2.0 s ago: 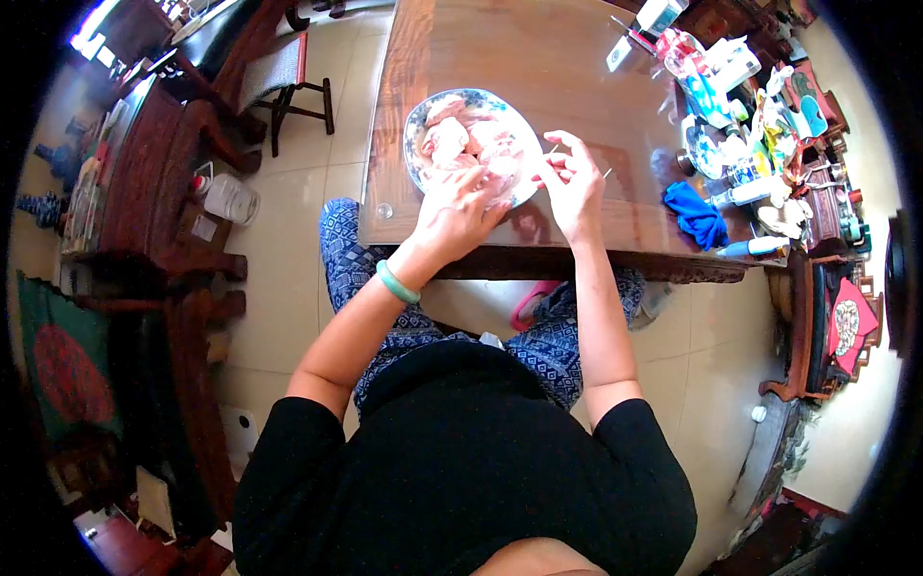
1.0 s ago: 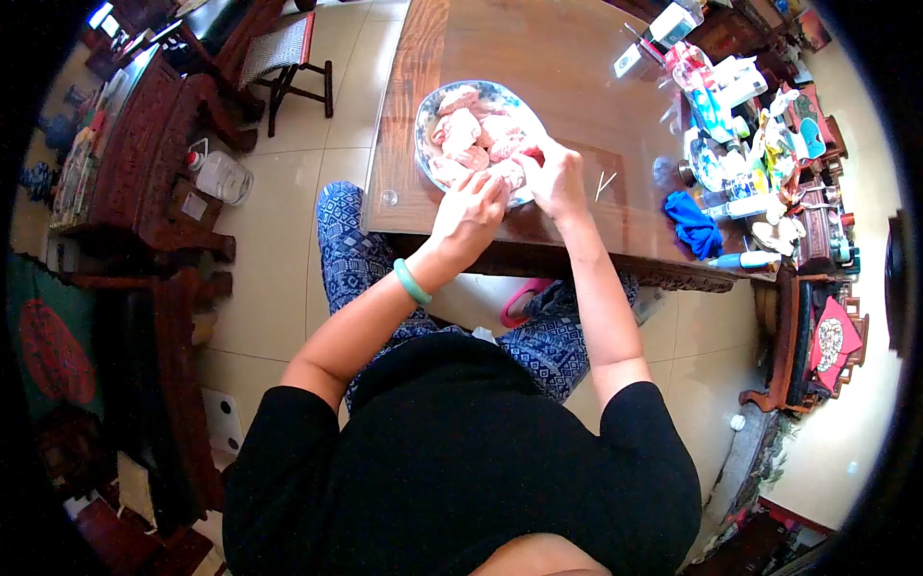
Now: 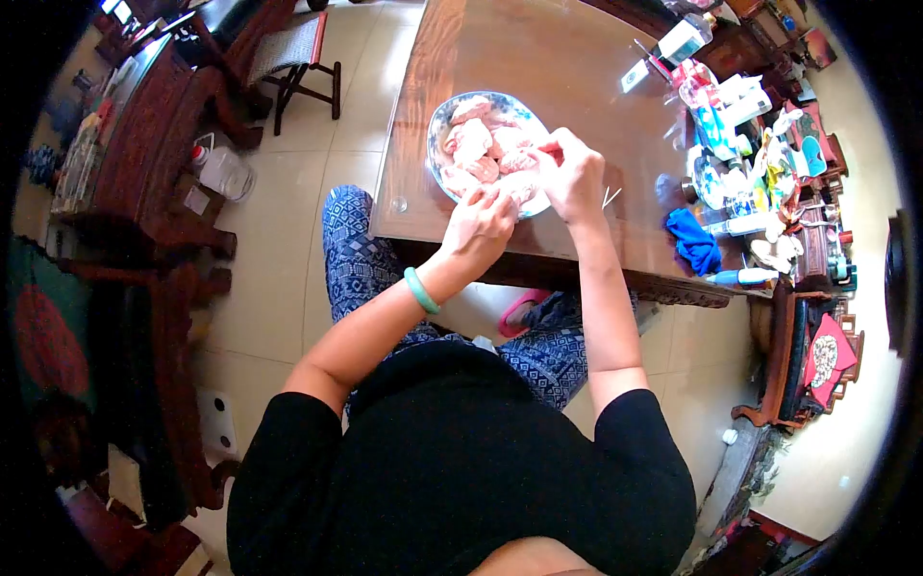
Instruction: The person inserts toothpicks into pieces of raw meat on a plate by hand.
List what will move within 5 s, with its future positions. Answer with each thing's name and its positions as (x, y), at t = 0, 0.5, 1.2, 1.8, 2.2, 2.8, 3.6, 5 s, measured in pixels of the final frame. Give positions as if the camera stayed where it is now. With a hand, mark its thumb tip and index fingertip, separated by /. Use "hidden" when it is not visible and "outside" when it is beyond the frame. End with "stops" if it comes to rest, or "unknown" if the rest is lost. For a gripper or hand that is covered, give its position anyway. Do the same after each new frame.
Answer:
wooden toothpick: (531, 150) hidden hidden hidden hidden hidden hidden (554, 158)
left hand: (504, 220)/(514, 203) (503, 218)/(511, 203) (496, 215)/(512, 204) (503, 216)/(515, 206) (498, 214)/(510, 206) (499, 217)/(507, 209) (501, 217)/(505, 210) (524, 223)/(513, 202)
right hand: (527, 154)/(532, 147) (520, 160)/(525, 154) (515, 177)/(521, 172) (527, 181)/(532, 174) (526, 176)/(531, 169) (524, 165)/(529, 160) (520, 162)/(526, 153) (560, 159)/(566, 158)

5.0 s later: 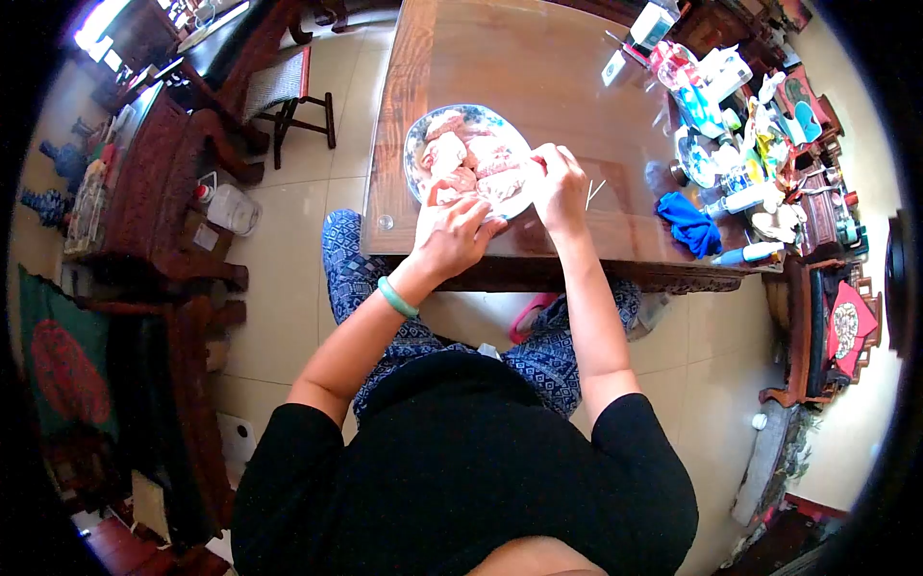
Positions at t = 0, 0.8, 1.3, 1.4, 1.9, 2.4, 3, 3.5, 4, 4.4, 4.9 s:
left hand: (501, 226)/(490, 207) (495, 233)/(488, 221) (489, 235)/(486, 211) (485, 228)/(483, 214) (481, 227)/(480, 219) (475, 228)/(484, 215) (477, 227)/(484, 215) (482, 224)/(488, 212) stops
right hand: (531, 159)/(536, 156) (503, 173)/(505, 162) (502, 169)/(505, 163) (490, 180)/(491, 172) (499, 157)/(502, 148) (490, 170)/(491, 161) (492, 170)/(498, 162) (501, 172)/(507, 165) (494, 187)/(501, 184) (496, 175)/(502, 171) (498, 171)/(501, 165)

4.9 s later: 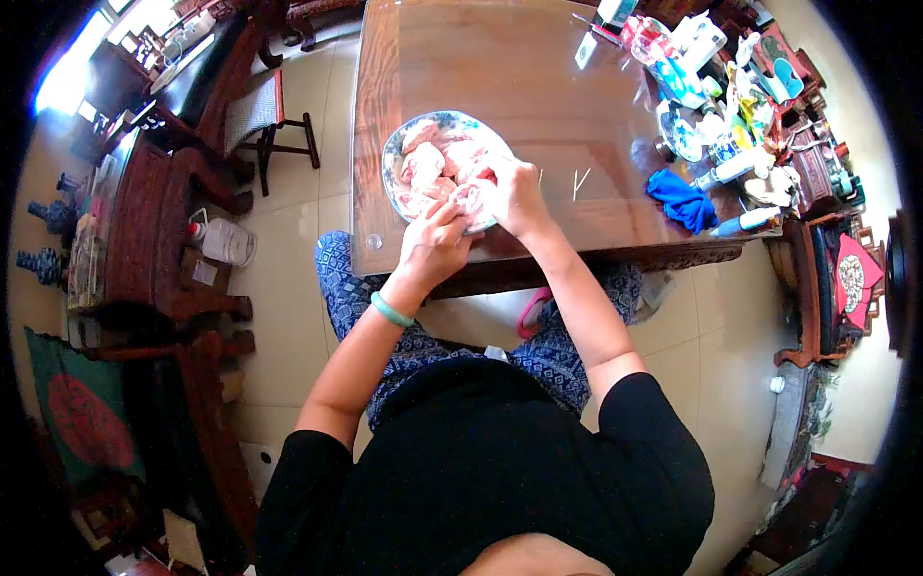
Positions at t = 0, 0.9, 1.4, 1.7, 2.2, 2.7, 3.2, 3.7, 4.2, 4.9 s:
wooden toothpick: hidden (593, 194) hidden hidden hidden (547, 198) hidden hidden hidden (458, 101)
wooden toothpick: (575, 184) (575, 184) (566, 183) (567, 192) (576, 193) (584, 195) (592, 197) stops
left hand: (474, 232)/(472, 221) (476, 233)/(472, 224) (469, 231)/(465, 222) (461, 236)/(457, 203) (420, 210)/(428, 186) (454, 218)/(433, 205) (447, 216)/(427, 207) (421, 170)/(422, 156) (419, 142)/(417, 127) (433, 133)/(418, 125)
right hand: (477, 176)/(479, 170) (592, 180)/(607, 176) (575, 189)/(581, 193) (579, 195)/(580, 176) (571, 187)/(571, 172) (561, 193)/(563, 195) (512, 179)/(502, 166) (475, 204)/(462, 169) (467, 123)/(482, 111) (459, 128)/(470, 114)

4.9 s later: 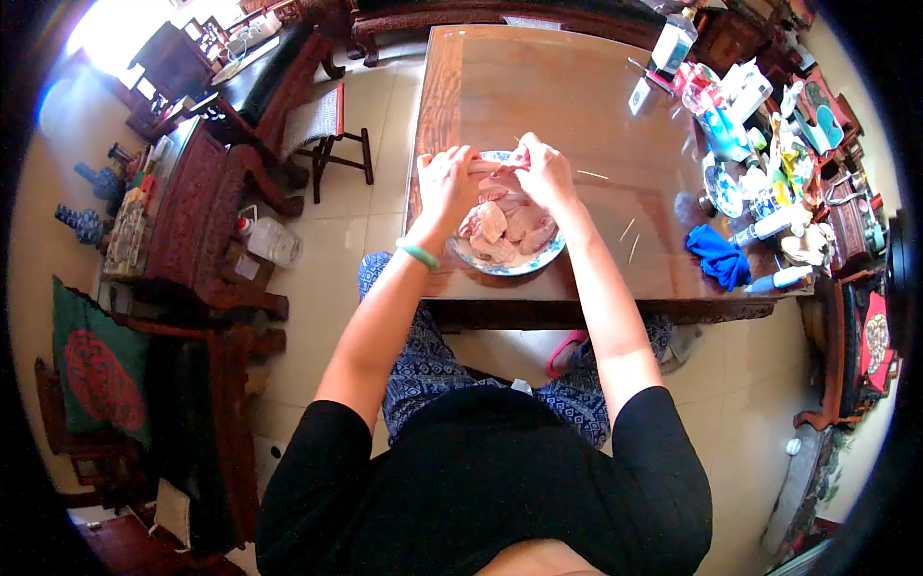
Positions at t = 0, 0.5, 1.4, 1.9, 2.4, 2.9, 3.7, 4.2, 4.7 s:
wooden toothpick: (515, 141) (564, 176) (554, 211) (547, 220) (544, 221) (531, 211) (538, 216) (538, 224) (526, 229)
raw chicken wing: (537, 233) (537, 233) (537, 233) (517, 248) (501, 245) (493, 242) stops
left hand: (489, 170)/(475, 161) (505, 229)/(497, 217) (529, 250)/(510, 239) (522, 277)/(521, 253) (508, 268)/(517, 253) stops
right hand: (514, 167)/(525, 155) (578, 173)/(569, 170) (557, 222)/(554, 212) (540, 222)/(540, 211) (534, 222)/(540, 214) (533, 209)/(538, 195) (537, 215)/(545, 207) (536, 223)/(546, 220) (527, 225)/(534, 220)

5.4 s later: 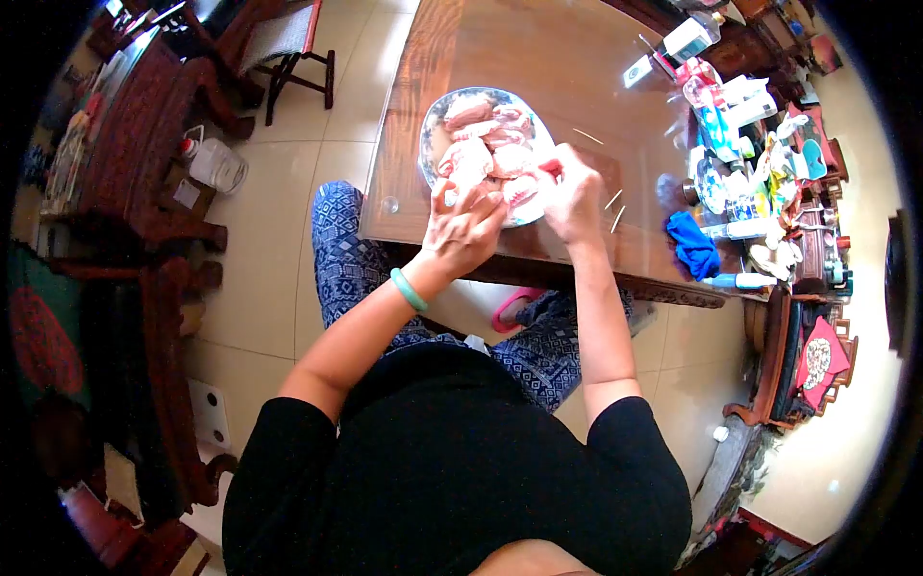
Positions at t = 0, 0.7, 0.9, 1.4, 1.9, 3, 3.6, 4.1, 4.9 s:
wooden toothpick: (534, 168) (543, 169) (547, 170) (542, 177) (555, 166) (527, 165) (545, 166) (555, 162) (554, 168)
left hand: (489, 220)/(505, 206) (490, 219)/(503, 206) (492, 217)/(504, 205) (494, 218)/(504, 208) (492, 220)/(504, 208) (491, 220)/(505, 206) (494, 219)/(505, 208) (490, 219)/(501, 212) (528, 199)/(511, 191)
right hand: (535, 167)/(544, 161) (544, 165)/(555, 165) (555, 165)/(562, 167) (543, 172)/(556, 175) (567, 162)/(574, 162) (529, 161)/(533, 153) (544, 166)/(554, 164) (557, 160)/(566, 163) (557, 169)/(563, 170)

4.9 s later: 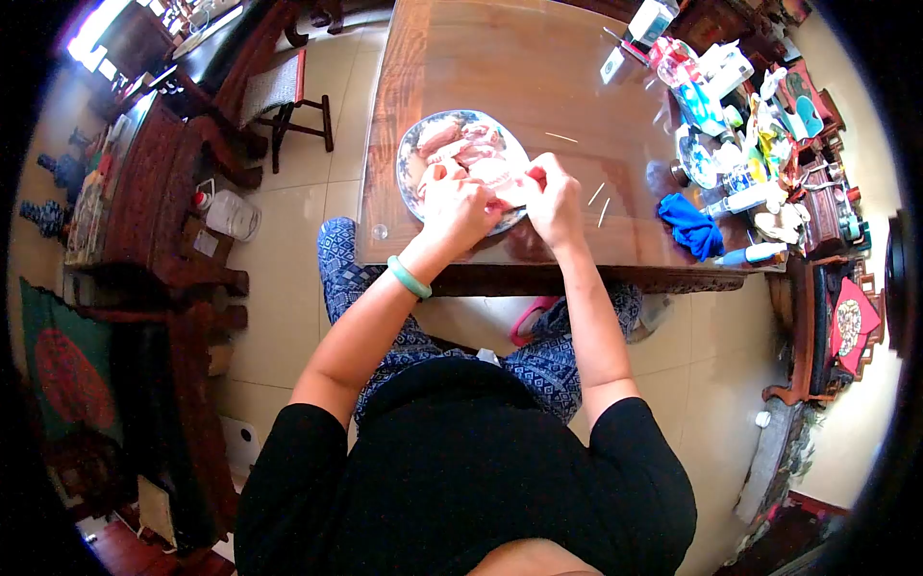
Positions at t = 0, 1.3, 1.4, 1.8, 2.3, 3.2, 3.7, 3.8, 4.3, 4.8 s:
wooden toothpick: (522, 173) (524, 170) (514, 178) (523, 173) (543, 183) (499, 169) (489, 187) (498, 174) (495, 177) (496, 190)
raw chicken wing: (505, 190) (496, 195) (499, 195) (499, 196) (498, 196) (493, 200) stops
left hand: (503, 207)/(488, 202) (500, 211)/(487, 209) (501, 212)/(487, 209) (496, 207)/(480, 201) (491, 194)/(486, 184) (477, 229)/(487, 215) stops
right hand: (525, 173)/(531, 172) (528, 169)/(536, 170) (521, 173)/(528, 173) (528, 173)/(536, 173) (553, 169)/(564, 174) (496, 173)/(505, 166) (491, 181)/(496, 169) (493, 178)/(500, 166) (494, 176)/(501, 172) (491, 184)/(499, 179)

